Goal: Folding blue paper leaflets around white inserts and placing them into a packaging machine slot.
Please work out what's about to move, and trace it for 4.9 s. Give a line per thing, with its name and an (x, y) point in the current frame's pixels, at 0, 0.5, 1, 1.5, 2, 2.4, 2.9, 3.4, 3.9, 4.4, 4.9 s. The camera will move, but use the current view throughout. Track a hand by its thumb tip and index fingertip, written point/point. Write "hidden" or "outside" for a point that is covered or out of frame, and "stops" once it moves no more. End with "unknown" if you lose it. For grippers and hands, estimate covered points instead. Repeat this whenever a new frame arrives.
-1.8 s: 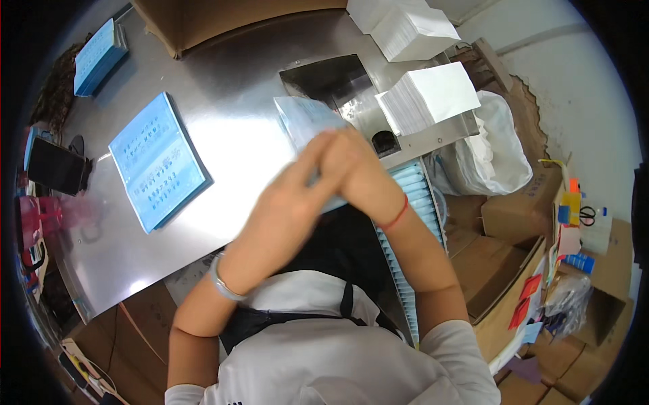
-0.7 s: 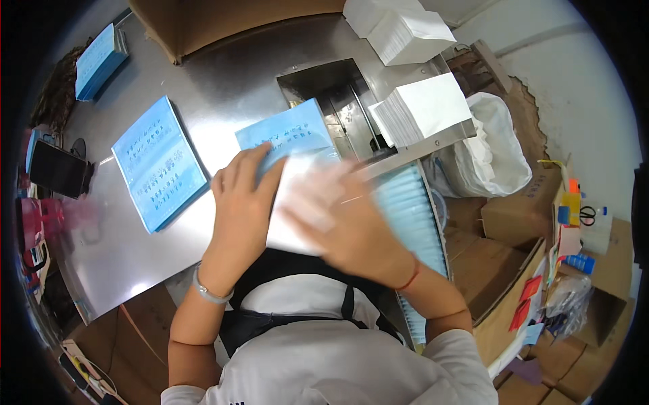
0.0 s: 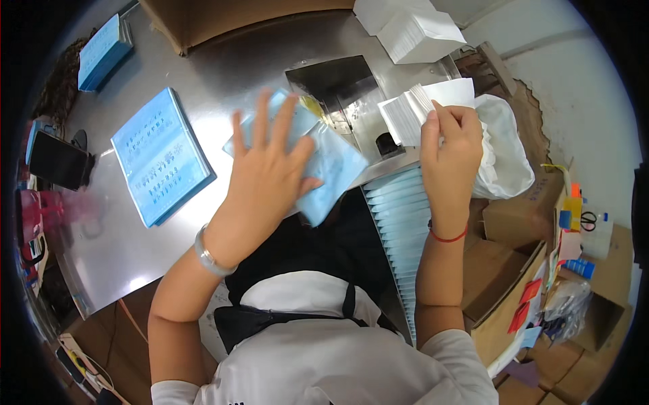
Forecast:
blue printed sleeve: (299, 155) (300, 155) (311, 156) (362, 126) (362, 126) hidden hidden hidden hidden hidden hidden
blue printed sleeve: (160, 157) (160, 157) (160, 157) (165, 146) (291, 164) (288, 157) (302, 167) (303, 140) (365, 125) (365, 125) hidden
blue printed sleeve: hidden hidden hidden hidden (158, 158) (158, 158) (158, 158) (159, 151) (161, 145) (297, 154) (299, 154)
folded white tissue insert: (446, 97) (449, 96) (325, 142) hidden hidden hidden hidden hidden hidden hidden hidden
folded white tissue insert: hidden hidden (442, 99) (440, 94) (284, 215) hidden hidden hidden hidden hidden hidden
folded white tissue insert: hidden hidden hidden hidden (441, 109) (436, 103) (440, 103) (301, 135) hidden hidden hidden
folded white tissue insert: hidden hidden hidden hidden hidden hidden hidden (440, 106) (436, 104) (299, 208) (289, 137)
left hand: (305, 178)/(296, 141) (289, 179)/(278, 153) (307, 198)/(336, 150) (176, 175)/(164, 163) (266, 200)/(263, 167) (293, 184)/(276, 156) (277, 206)/(287, 170) (305, 202)/(337, 154) (173, 172)/(159, 170) (275, 198)/(275, 167) (283, 195)/(290, 161)
right hand: (428, 117)/(431, 103) (436, 122)/(437, 106) (317, 155)/(311, 142) (416, 106)/(423, 94) (297, 217)/(275, 203) (418, 115)/(427, 97) (432, 126)/(434, 104) (309, 153)/(305, 140) (415, 113)/(418, 103) (331, 196)/(317, 177) (418, 118)/(424, 101)

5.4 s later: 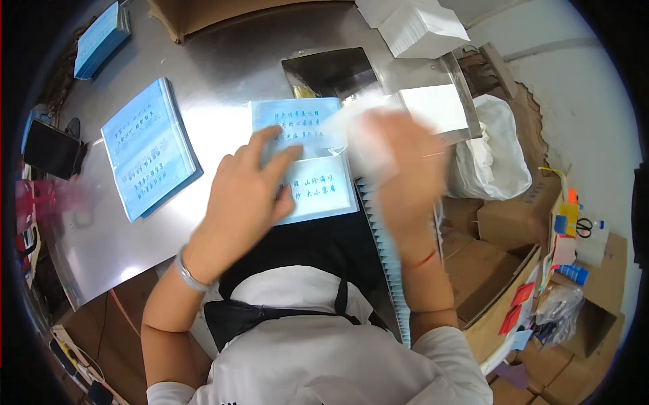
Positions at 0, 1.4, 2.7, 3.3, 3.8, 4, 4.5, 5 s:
blue printed sleeve: (148, 148) (276, 155) (358, 119) hidden hidden hidden hidden hidden
blue printed sleeve: hidden (147, 149) (146, 149) (287, 155) (278, 146) (283, 152) (309, 146) (359, 118)
blue printed sleeve: hidden hidden hidden (147, 152) (147, 152) (147, 152) (147, 152) (147, 138)
folded white tissue insert: hidden (433, 115) (426, 114) (307, 186) hidden hidden hidden hidden
folded white tissue insert: hidden hidden hidden (426, 125) (428, 119) (426, 117) (323, 129) hidden
left hand: (280, 185)/(284, 145) (263, 194)/(255, 173) (142, 166)/(129, 156) (270, 188)/(271, 157) (286, 171)/(270, 142) (303, 163)/(282, 135) (305, 184)/(330, 140) (158, 156)/(146, 156)
right hand: (379, 158)/(369, 131) (281, 168)/(271, 153) (391, 117)/(394, 106) (346, 178)/(334, 158) (406, 127)/(412, 115) (408, 129)/(411, 113) (313, 142)/(311, 129) (396, 119)/(405, 109)

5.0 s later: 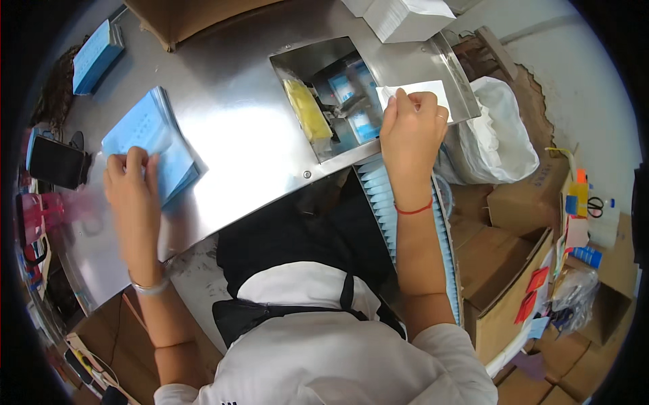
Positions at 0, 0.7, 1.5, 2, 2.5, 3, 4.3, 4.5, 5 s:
blue printed sleeve: (145, 144) (280, 144) (295, 148) (304, 155) (323, 110) (323, 110) hidden hidden hidden
folded white tissue insert: (416, 99) (267, 148) hidden hidden hidden hidden hidden hidden hidden
folded white tissue insert: hidden (421, 105) (418, 102) (311, 138) hidden hidden hidden hidden hidden
thin bunch of white tissues: hidden hidden hidden (425, 108) (421, 109) (284, 153) (321, 171) (327, 174) (439, 9)
left hand: (157, 160)/(144, 162) (251, 178)/(250, 156) (284, 172)/(274, 148) (280, 179)/(297, 134) (264, 187)/(250, 158) (269, 166)/(208, 118) (306, 196)/(306, 167) (310, 193)/(312, 157) (177, 177)/(161, 149)
right hand: (390, 105)/(399, 94) (293, 143)/(279, 122) (413, 117)/(413, 104) (308, 152)/(304, 141) (404, 93)/(411, 88) (277, 166)/(302, 113) (353, 169)/(340, 147) (354, 173)/(345, 154) outside

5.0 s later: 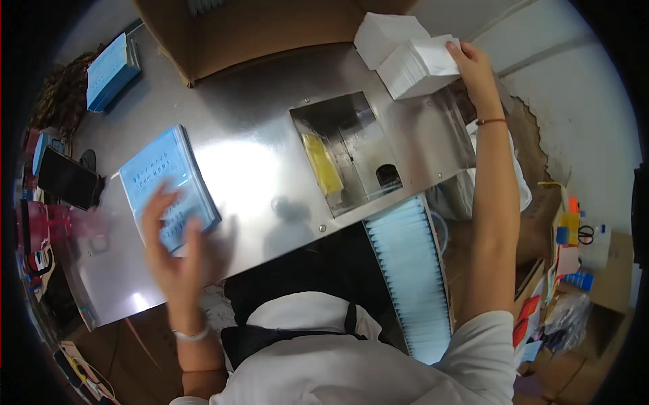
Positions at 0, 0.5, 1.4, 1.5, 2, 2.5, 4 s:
blue printed sleeve: (165, 187) (165, 187) (296, 186) (299, 185) (299, 178) (306, 195) (368, 192)
blue printed sleeve: hidden hidden (166, 193) (166, 193) (166, 193) (166, 193) (302, 201)
tall stack of white tissues: (418, 69) (408, 93) (427, 147) stops
folded white tissue insert: hidden hidden (286, 198) (304, 189) hidden hidden hidden
left hand: (197, 222)/(181, 195) (162, 214)/(150, 191) (287, 226)/(286, 210) (295, 227)/(304, 212) (317, 212)/(295, 180) (294, 224)/(287, 195) (306, 229)/(301, 204)
right hand: (443, 40)/(440, 43) (410, 69)/(421, 77) (310, 196)/(301, 184) (350, 181)/(344, 167) (432, 138)/(436, 125) (438, 147)/(442, 125) (410, 173)/(406, 149)

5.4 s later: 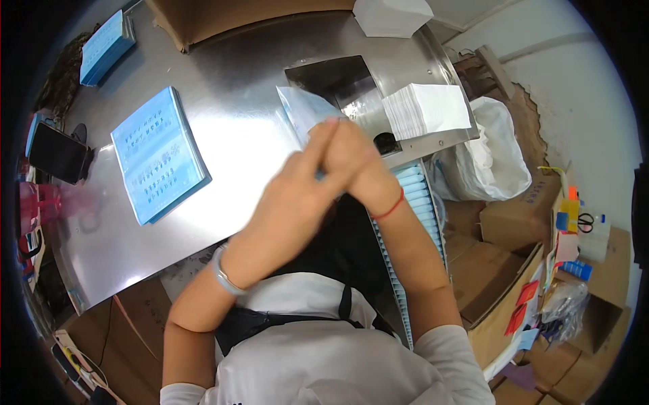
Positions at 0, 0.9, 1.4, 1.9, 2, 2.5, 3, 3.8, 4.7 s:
blue printed sleeve: (312, 130) (370, 145) hidden hidden hidden hidden hidden hidden hidden
blue printed sleeve: (158, 154) (297, 158) (292, 155) (303, 154) (304, 156) (337, 120) (370, 126) hidden hidden
blue printed sleeve: hidden (159, 151) (159, 151) (159, 151) (159, 151) (159, 151) (302, 158) (294, 149) (352, 121)
folded white tissue insert: (441, 107) (434, 98) (301, 151) hidden hidden hidden hidden hidden hidden
folded white tissue insert: hidden hidden (439, 110) (433, 103) (400, 126) hidden hidden hidden hidden
left hand: (320, 189)/(350, 156) (296, 189)/(290, 168) (284, 193)/(295, 179) (307, 185)/(285, 151) (290, 190)/(287, 156) (280, 201)/(271, 169) (315, 193)/(295, 173) (316, 170)/(300, 143) (167, 158)/(151, 143)
right hand: (317, 136)/(316, 131) (432, 125)/(431, 99) (350, 145)/(345, 132) (430, 124)/(430, 103) (397, 151)/(392, 124) (355, 110)/(357, 106) (423, 126)/(425, 106) (406, 120)/(412, 106) (378, 121)/(381, 110)

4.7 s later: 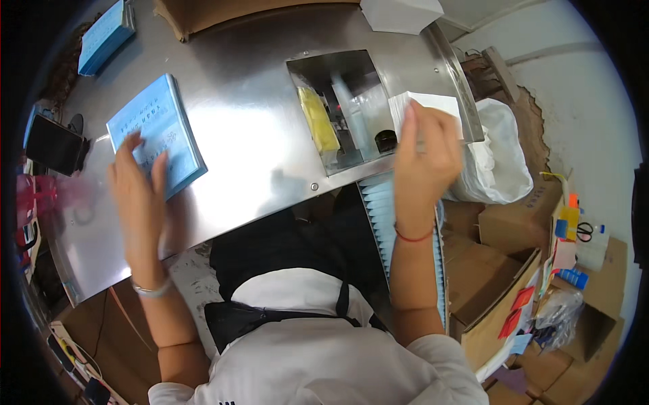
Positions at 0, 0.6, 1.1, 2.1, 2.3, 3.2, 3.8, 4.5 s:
blue printed sleeve: (154, 140) (301, 159) (282, 141) (343, 115) (343, 115) hidden hidden hidden
blue printed sleeve: hidden (152, 145) (152, 145) (150, 142) (162, 132) (287, 141) (308, 155) (367, 114)
blue printed sleeve: hidden hidden hidden hidden hidden (148, 148) (148, 148) (289, 153)
folded white tissue insert: (434, 111) (332, 170) hidden hidden hidden hidden hidden hidden
folded white tissue insert: hidden hidden hidden hidden hidden (423, 111) (327, 138) hidden
left hand: (161, 153)/(145, 138) (278, 186)/(280, 163) (304, 165)/(281, 133) (160, 159)/(141, 146) (176, 152)/(159, 147) (305, 162)/(287, 130) (290, 178)/(313, 133) (286, 173)/(279, 162)
right hand: (379, 118)/(383, 106) (359, 176)/(344, 150) (410, 119)/(417, 104) (415, 103)/(417, 100) (407, 117)/(413, 106) (402, 121)/(408, 109) (315, 156)/(307, 139) (411, 128)/(412, 110)

